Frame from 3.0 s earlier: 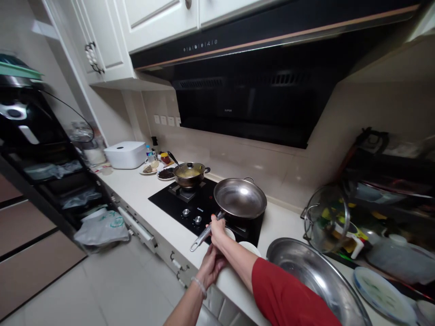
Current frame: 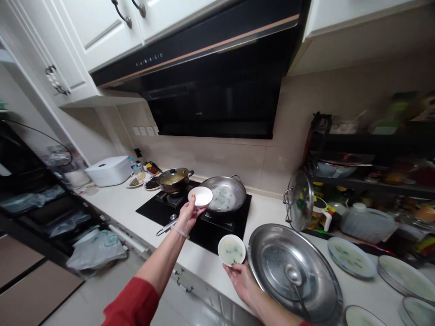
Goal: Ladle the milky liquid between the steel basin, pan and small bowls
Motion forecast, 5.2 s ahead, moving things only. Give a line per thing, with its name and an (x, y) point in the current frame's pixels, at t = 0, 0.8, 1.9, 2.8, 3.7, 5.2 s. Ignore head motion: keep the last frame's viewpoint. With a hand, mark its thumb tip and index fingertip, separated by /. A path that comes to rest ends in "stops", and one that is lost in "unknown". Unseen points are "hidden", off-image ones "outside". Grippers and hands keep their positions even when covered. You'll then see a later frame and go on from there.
small white bowl with dark rim: (200, 197) (185, 241) (192, 261) (212, 240) outside outside
small plain white bowl: (232, 250) (229, 249) (233, 190) (249, 195) outside outside
small white bowl with dark rim: (364, 317) (364, 317) (364, 317) (364, 317) (364, 317) outside
small white bowl with dark rim: (419, 313) (419, 313) (419, 313) (419, 313) (419, 313) (430, 325)
left hand: (196, 194)/(196, 198) (178, 242)/(179, 239) (186, 262)/(187, 261) (207, 239)/(210, 238) outside outside/(339, 323)
right hand: (232, 264)/(236, 253) (232, 264)/(234, 255) (236, 185)/(238, 184) (258, 197)/(256, 195) outside outside

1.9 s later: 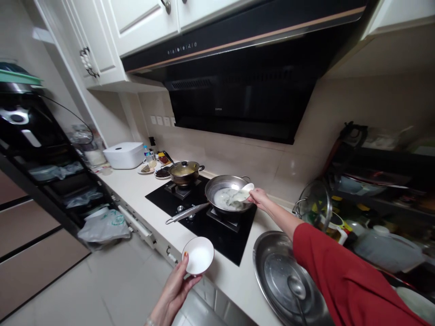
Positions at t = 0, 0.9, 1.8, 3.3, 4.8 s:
small white bowl with dark rim: (198, 255) (219, 238) outside outside outside
small plain white bowl: (244, 192) (261, 200) outside outside outside
small white bowl with dark rim: outside outside outside outside (271, 242)
small white bowl with dark rim: outside outside outside outside (324, 246)
left hand: (192, 255)/(191, 254) (214, 236)/(216, 236) outside outside (265, 256)/(264, 244)
right hand: (248, 187)/(249, 187) (271, 203)/(270, 201) unknown

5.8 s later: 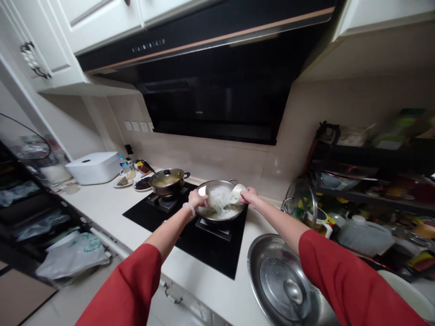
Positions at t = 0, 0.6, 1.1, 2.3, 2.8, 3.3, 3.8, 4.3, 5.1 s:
small white bowl with dark rim: (203, 192) (206, 189) (281, 225) outside stops
small white bowl with dark rim: hidden (235, 189) (321, 222) outside stops
small blue-patterned bowl: (359, 269) (359, 269) (359, 269) (359, 269) (358, 272) (353, 273) (361, 273) (364, 279) (216, 209)
small white bowl with thin rim: (406, 292) (406, 292) (406, 292) (406, 292) (406, 292) (394, 289) (411, 289) outside (254, 203)
left hand: (208, 197)/(203, 192) (210, 196)/(204, 187) (265, 223)/(262, 223) outside (338, 266)/(332, 269) (331, 267)/(328, 268) (337, 267)/(333, 268) (330, 266)/(330, 268) (206, 202)/(209, 206)

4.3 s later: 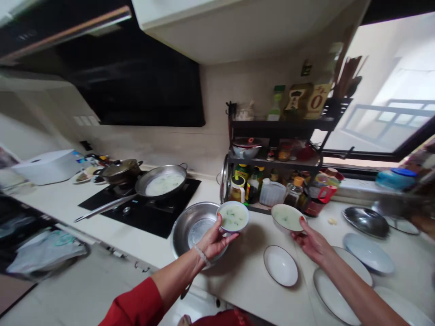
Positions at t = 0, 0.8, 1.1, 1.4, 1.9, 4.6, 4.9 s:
small blue-patterned bowl: (232, 216) (137, 185) (137, 180) (132, 173) (143, 171) (267, 230) (267, 230)
small white bowl with thin rim: (288, 217) (177, 177) (173, 174) (175, 170) (168, 174) (270, 223) (270, 225)
left hand: (221, 214)/(229, 217) (133, 181)/(141, 185) (137, 173)/(137, 178) (143, 172)/(138, 173) (149, 182)/(149, 169) unknown
right hand: (295, 220)/(295, 220) (184, 171)/(183, 178) (175, 166)/(178, 172) (172, 164)/(182, 163) (166, 170)/(172, 161) (276, 222)/(277, 222) (277, 220)/(279, 219)

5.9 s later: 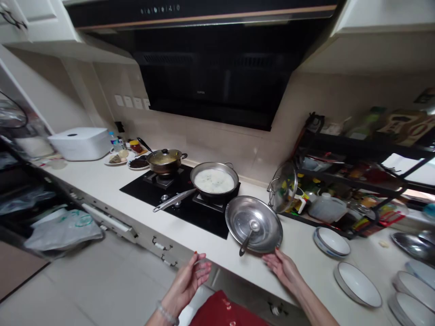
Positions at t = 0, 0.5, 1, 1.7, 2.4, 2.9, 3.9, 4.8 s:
steel ladle with dark handle: (248, 237) (248, 237) (262, 224) (256, 197) (239, 194) (241, 195) (254, 204) (234, 194)
left hand: (200, 253)/(204, 256) (187, 233)/(190, 234) (161, 201)/(165, 202) (177, 195)/(180, 198) (173, 186)/(172, 194) unknown
right hand: (270, 248)/(272, 252) (247, 257)/(244, 246) (264, 219)/(262, 219) (253, 200)/(256, 197) (242, 189)/(242, 190) (249, 191)/(250, 193) (253, 204)/(255, 203) (239, 188)/(239, 190)

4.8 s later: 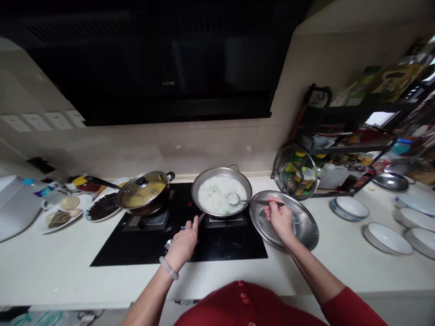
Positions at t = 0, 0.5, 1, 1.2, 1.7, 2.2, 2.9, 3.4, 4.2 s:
steel ladle with dark handle: (255, 201) (257, 203) (271, 204) (292, 209) (300, 237) (256, 200) (259, 201) (281, 201) hidden
left hand: (196, 238)/(197, 216) (184, 237)/(195, 217) stops
right hand: (270, 199)/(267, 199) (273, 200)/(273, 200) (292, 202)/(293, 202) (315, 210)/(314, 210) (311, 252)/(302, 242) (267, 209)/(263, 205) (273, 198)/(273, 199) (301, 201)/(301, 201) unknown

